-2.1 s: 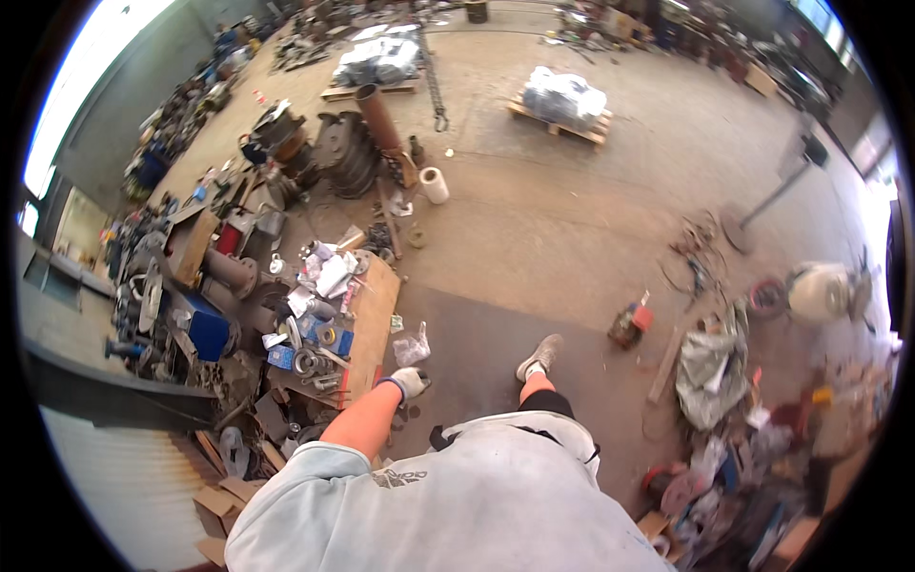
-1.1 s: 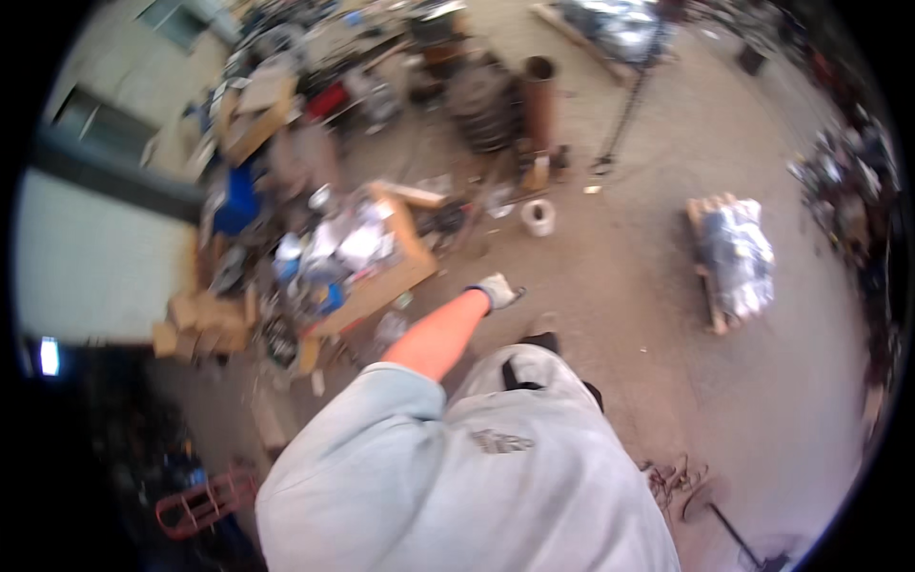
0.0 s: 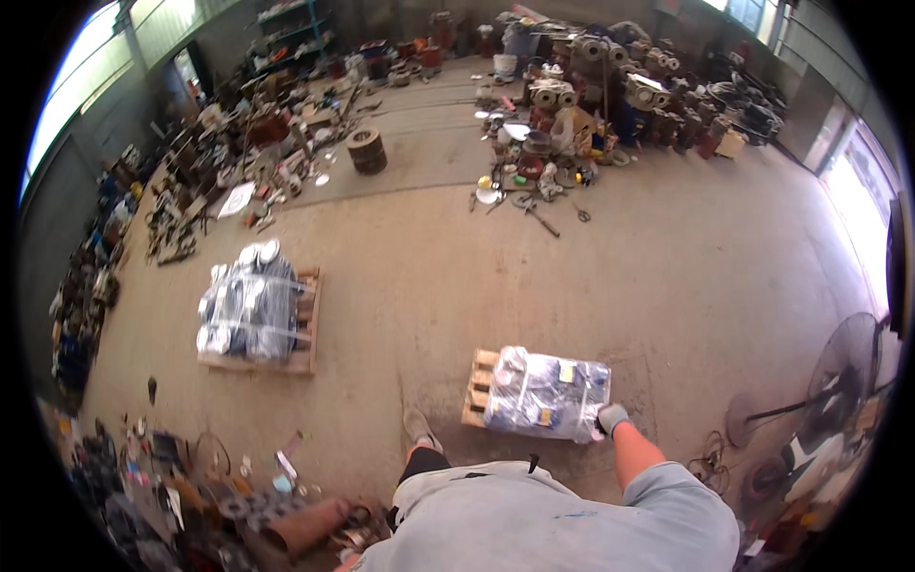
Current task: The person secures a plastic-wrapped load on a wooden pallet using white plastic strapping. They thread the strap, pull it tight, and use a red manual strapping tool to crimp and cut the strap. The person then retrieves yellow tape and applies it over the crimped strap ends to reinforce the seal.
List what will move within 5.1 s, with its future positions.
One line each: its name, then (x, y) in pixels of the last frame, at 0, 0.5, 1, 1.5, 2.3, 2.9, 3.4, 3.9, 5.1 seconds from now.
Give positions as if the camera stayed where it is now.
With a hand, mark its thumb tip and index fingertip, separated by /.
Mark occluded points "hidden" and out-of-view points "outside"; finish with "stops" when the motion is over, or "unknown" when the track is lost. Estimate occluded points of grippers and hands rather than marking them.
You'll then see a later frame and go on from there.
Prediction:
left hand: (340, 521)/(350, 526) (304, 337)/(309, 341) (308, 297)/(309, 309) (306, 262)/(310, 270) (279, 196)/(279, 203) (271, 165)/(269, 170) (262, 42)/(265, 35) (268, 19)/(271, 7) outside
right hand: (600, 421)/(602, 418) (518, 399)/(517, 406) (471, 247)/(470, 249) (439, 158)/(438, 163) (362, 140)/(364, 142) (353, 120)/(354, 124) (344, 168)/(340, 172) (332, 162)/(329, 167) (410, 147)/(404, 148)

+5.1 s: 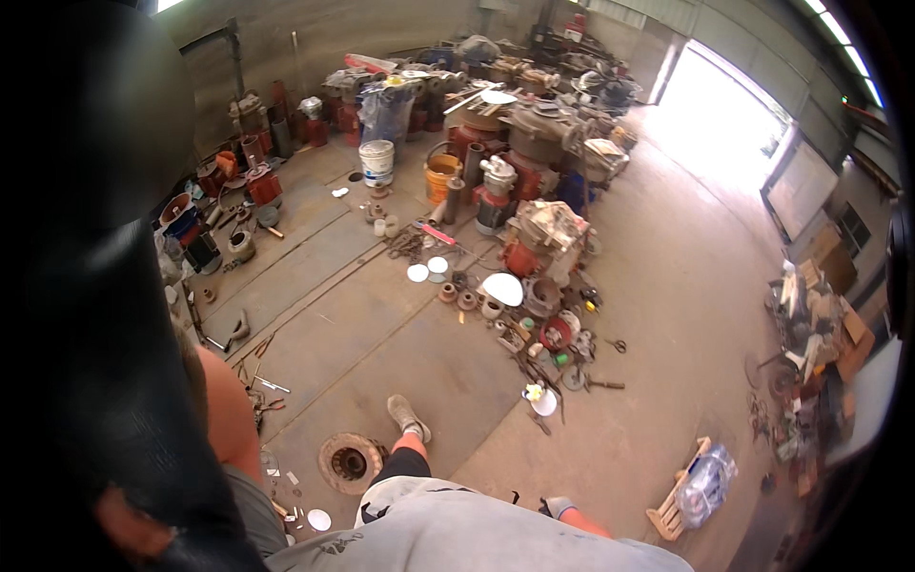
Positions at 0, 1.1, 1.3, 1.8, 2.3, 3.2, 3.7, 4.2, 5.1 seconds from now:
yellow tape roll: (395, 82) (395, 82) (395, 82) (395, 82) (395, 82) (384, 68) (331, 75) (301, 93) (313, 151)
left hand: (224, 313)/(168, 184) (263, 258)/(262, 264) (251, 260)/(253, 266) (253, 166)/(253, 170) (298, 126)/(297, 129) (352, 80)/(355, 83) (349, 66)/(355, 69) (321, 75)/(321, 75) (336, 140)/(332, 140)
right hand: (541, 495)/(537, 504) (422, 240)/(423, 245) (393, 169)/(392, 171) (371, 135)/(378, 135) (383, 86)/(394, 82) (373, 66)/(381, 68) (325, 69)/(328, 74) (293, 90)/(302, 95) (295, 171)/(316, 172)

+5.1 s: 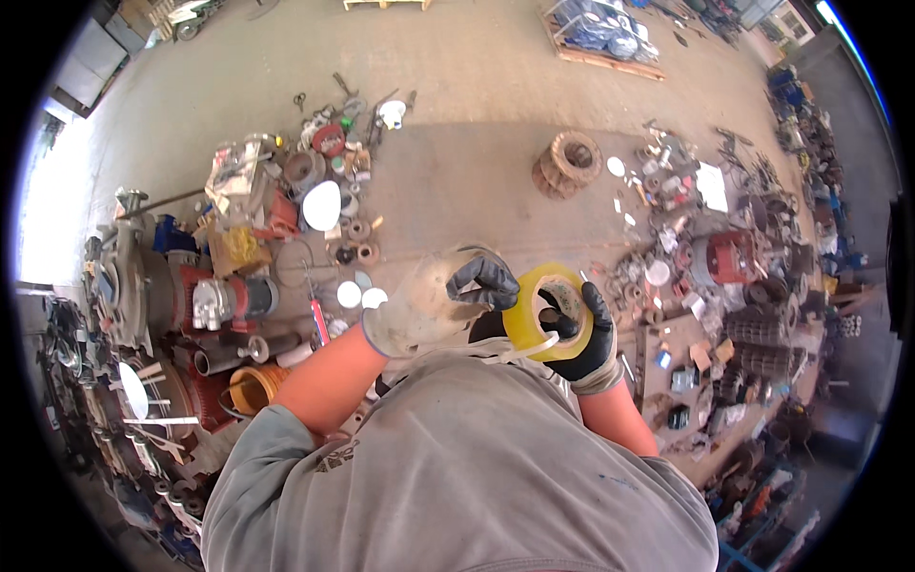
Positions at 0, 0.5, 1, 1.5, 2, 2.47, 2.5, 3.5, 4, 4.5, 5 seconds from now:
yellow tape roll: (549, 312) (533, 40) outside outside outside outside outside outside outside outside outside
left hand: (492, 303)/(509, 288) (480, 33)/(492, 23) outside outside outside outside outside (369, 1)/outside outside/(367, 2) outside outside
right hand: (596, 283)/(550, 275) (551, 38)/(530, 43) outside outside outside outside outside outside outside outside outside

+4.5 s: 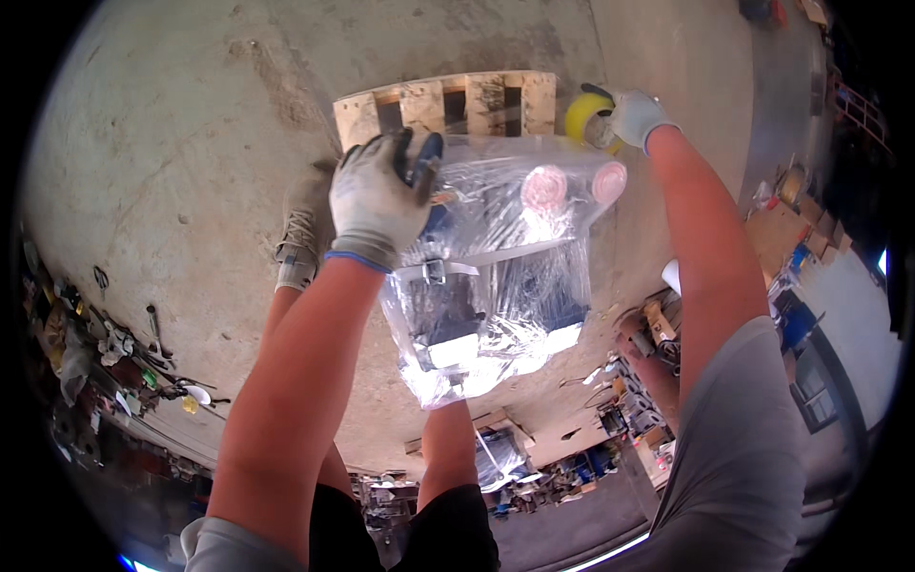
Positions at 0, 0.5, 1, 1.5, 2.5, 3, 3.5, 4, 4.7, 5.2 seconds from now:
yellow tape roll: (592, 122) (610, 215) (550, 348) (449, 377) (391, 385) (328, 359) (350, 327) (318, 266) (324, 207) (325, 209)
left hand: (420, 159)/(406, 131) (401, 150)/(394, 140) (340, 107)/(341, 101) (379, 101)/(368, 73) (619, 279)/(608, 269) (345, 386)/(340, 364) (346, 315)/(341, 310) (304, 260)/(309, 256) (306, 207)/(321, 194) (332, 220)/(325, 194)
right hand: (606, 119)/(595, 94) (623, 207)/(620, 194) (554, 341)/(556, 326) (459, 345)/(467, 331) (402, 390)/(409, 376) (342, 361)/(342, 357) (367, 326)/(359, 320) (374, 353)/(363, 348) (399, 425)/(387, 370) (320, 202)/(314, 161)

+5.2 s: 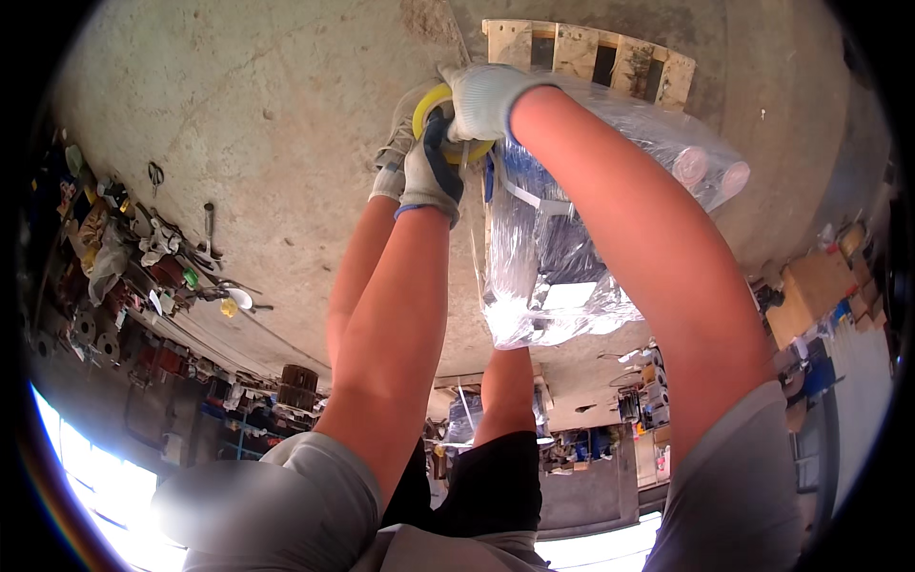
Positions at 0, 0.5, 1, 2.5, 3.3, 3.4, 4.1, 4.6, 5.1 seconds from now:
yellow tape roll: (452, 123) (461, 119) (449, 84) (665, 284) (645, 298) (631, 312) (466, 359) (437, 308) hidden
left hand: (453, 136)/(447, 108) (445, 141)/(428, 124) (430, 182)/(457, 177) (450, 148)/(444, 119) (687, 231)/(704, 197) (681, 232)/(699, 196) (665, 220)/(694, 196) (663, 204)/(698, 193) (509, 364)/(523, 332)
right hand: (459, 113)/(455, 71) (462, 90)/(454, 74) (439, 60)/(411, 44) (685, 280)/(694, 253) (643, 317)/(669, 281) (627, 332)/(655, 294) (456, 362)/(486, 347) (435, 306)/(439, 306) (451, 289)/(459, 288)

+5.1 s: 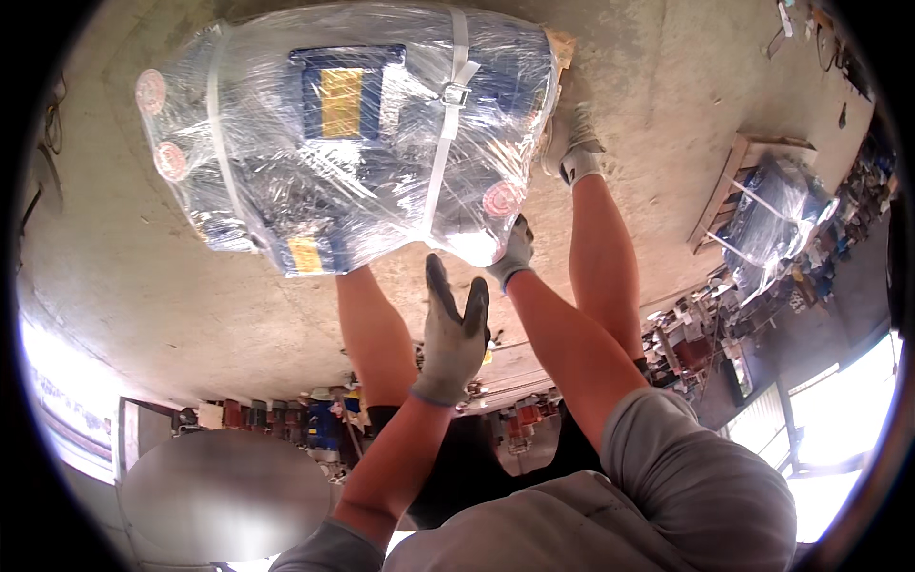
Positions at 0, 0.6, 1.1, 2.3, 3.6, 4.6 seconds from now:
yellow tape roll: hidden hidden (561, 149) (557, 130) (555, 56) outside
left hand: (471, 289)/(432, 255) (493, 242)/(440, 234) (486, 240)/(480, 221) (466, 261)/(455, 249) (570, 24)/(582, 13) outside
right hand: (471, 233)/(493, 215) (503, 221)/(494, 211) (557, 151)/(548, 142) (571, 130)/(538, 125) (589, 30)/(558, 20) outside

